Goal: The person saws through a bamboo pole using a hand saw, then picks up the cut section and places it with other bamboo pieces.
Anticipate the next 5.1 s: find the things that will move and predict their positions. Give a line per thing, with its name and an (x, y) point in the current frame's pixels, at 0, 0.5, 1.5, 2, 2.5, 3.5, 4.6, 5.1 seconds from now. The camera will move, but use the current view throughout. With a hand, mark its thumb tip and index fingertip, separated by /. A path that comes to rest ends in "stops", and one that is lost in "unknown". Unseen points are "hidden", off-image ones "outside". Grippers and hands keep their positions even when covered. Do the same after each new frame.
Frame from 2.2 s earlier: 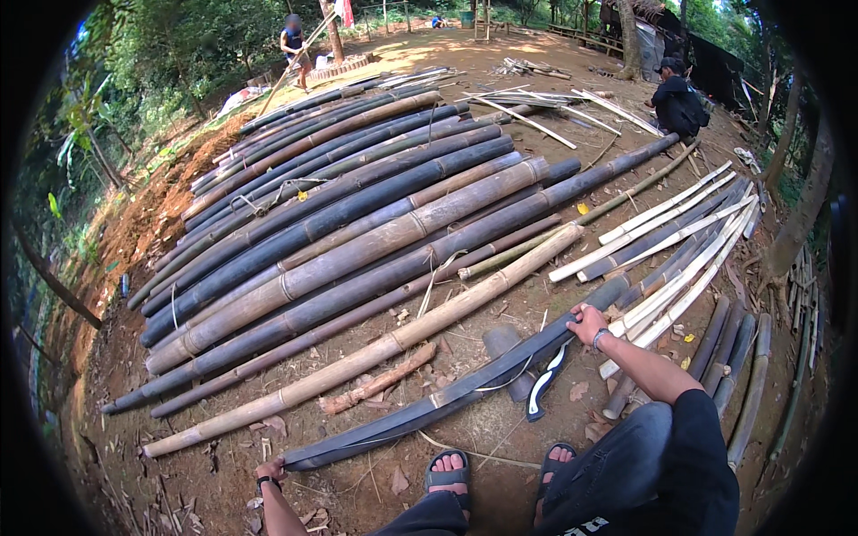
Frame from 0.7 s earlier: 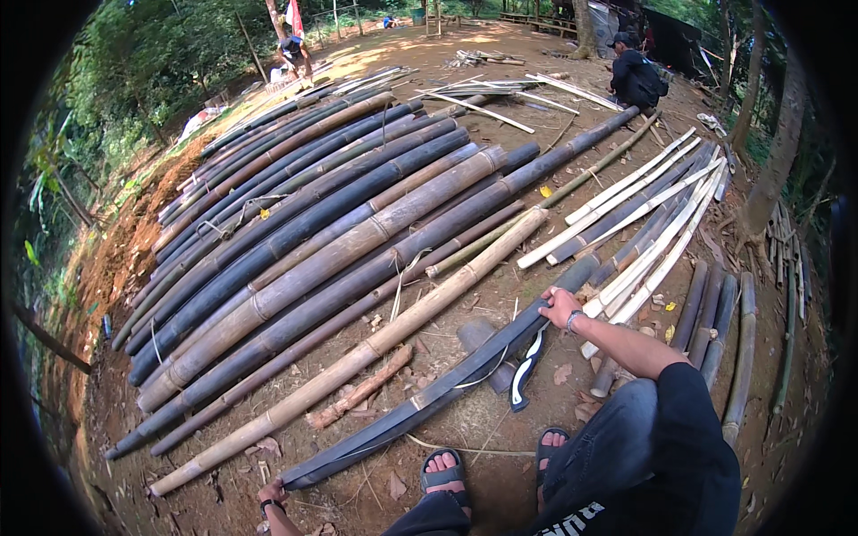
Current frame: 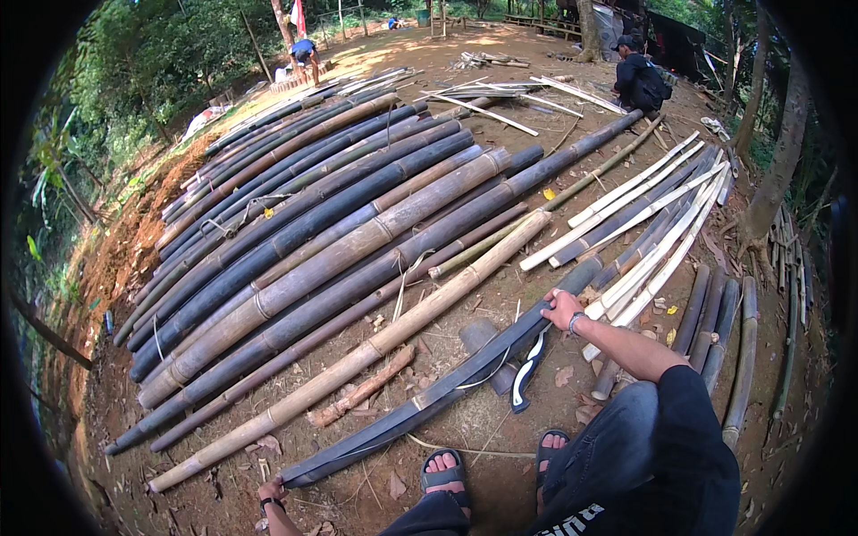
hand saw with black and white handle: (538, 348) (538, 348) (538, 348) (538, 348) (538, 348) (540, 344) (614, 359) (631, 366)
long dark bamboo slat: (428, 397) (419, 396) (449, 401) (459, 398) (440, 390) (440, 389) stops
left hand: (277, 478)/(279, 481) (269, 481)/(266, 483) (300, 427)/(277, 392) (458, 397)/(444, 343) (530, 349)/(495, 303) (521, 351)/(501, 331) stops
right hand: (542, 313)/(549, 300) (537, 314)/(544, 301) (558, 293)/(569, 286) (557, 377)/(558, 379) (542, 363)/(542, 369) (518, 362)/(524, 363) (599, 408)/(600, 403) (623, 413)/(612, 418)

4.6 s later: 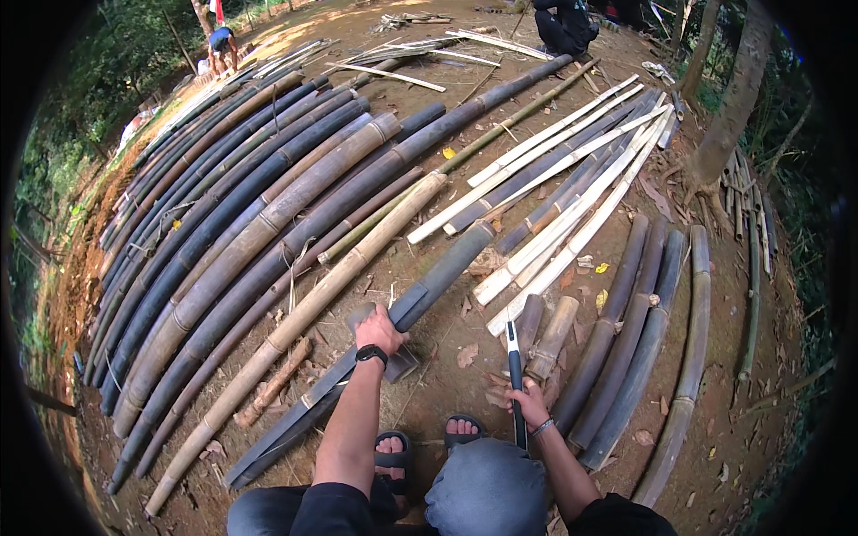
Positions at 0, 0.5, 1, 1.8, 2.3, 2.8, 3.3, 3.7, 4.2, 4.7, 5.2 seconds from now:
hand saw with black and white handle: (512, 342) (535, 349) (543, 348) (598, 314) (602, 312) (577, 328) (579, 331) (501, 323) (466, 325) (457, 314) (459, 319)
right hand: (507, 391)/(511, 385) (537, 397)/(527, 401) (542, 385)/(528, 395) (587, 372)/(577, 372) (585, 374)/(593, 362) (566, 381)/(586, 362) (576, 382)/(587, 366) (518, 369)/(527, 352) (487, 357)/(500, 342) stops

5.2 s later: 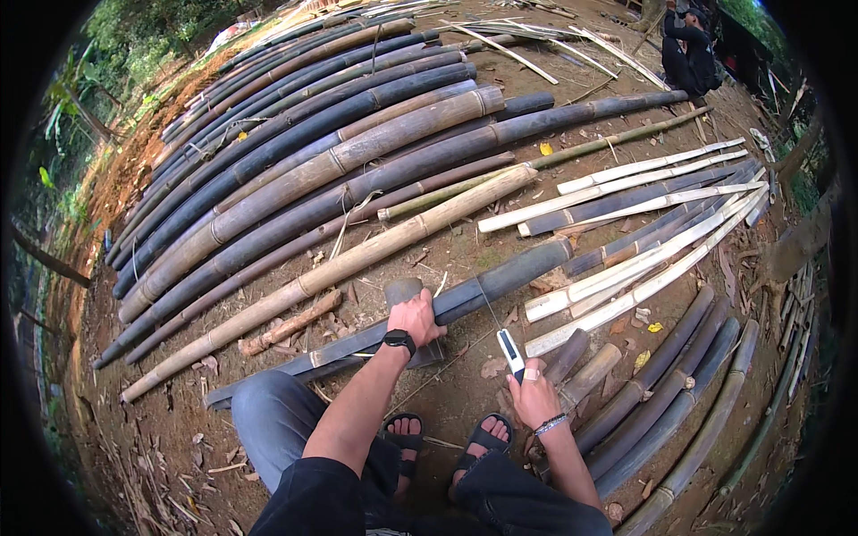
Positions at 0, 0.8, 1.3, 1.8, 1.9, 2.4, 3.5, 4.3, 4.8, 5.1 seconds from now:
hand saw with black and white handle: (505, 339) (507, 340) (505, 341) (515, 341) (515, 341) (514, 341) (511, 342) (508, 347) (517, 358) (518, 394)
left hand: (443, 329)/(424, 307) (444, 329)/(424, 306) (443, 329)/(423, 306) (442, 328)/(422, 304) (442, 328)/(422, 304) (441, 327)/(421, 304) (442, 328)/(421, 304) (442, 328)/(420, 305) (443, 328)/(424, 296) (453, 332)/(427, 276)
right hand: (511, 376)/(530, 367) (514, 378)/(530, 361) (511, 380)/(529, 361) (512, 379)/(527, 359) (512, 380)/(528, 359) (513, 381)/(528, 356) (511, 381)/(527, 357) (504, 376)/(521, 353) (516, 373)/(536, 338) (526, 370)/(546, 333)

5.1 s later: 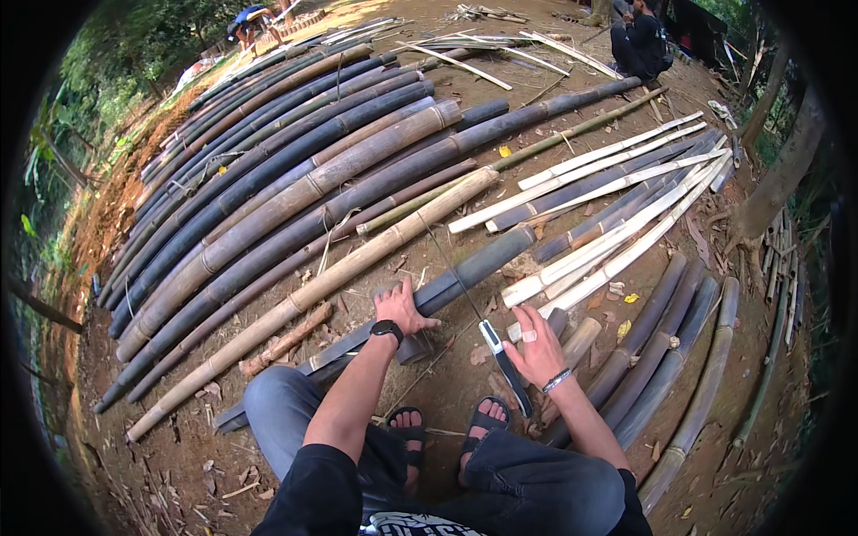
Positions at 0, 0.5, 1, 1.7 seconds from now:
left hand: (437, 325)/(407, 277) (463, 300)/(476, 267) (540, 389)/(539, 333) (540, 386)/(529, 337)
right hand: (507, 345)/(519, 308) (526, 352)/(486, 319) (526, 366)/(520, 352) (528, 368)/(528, 356)

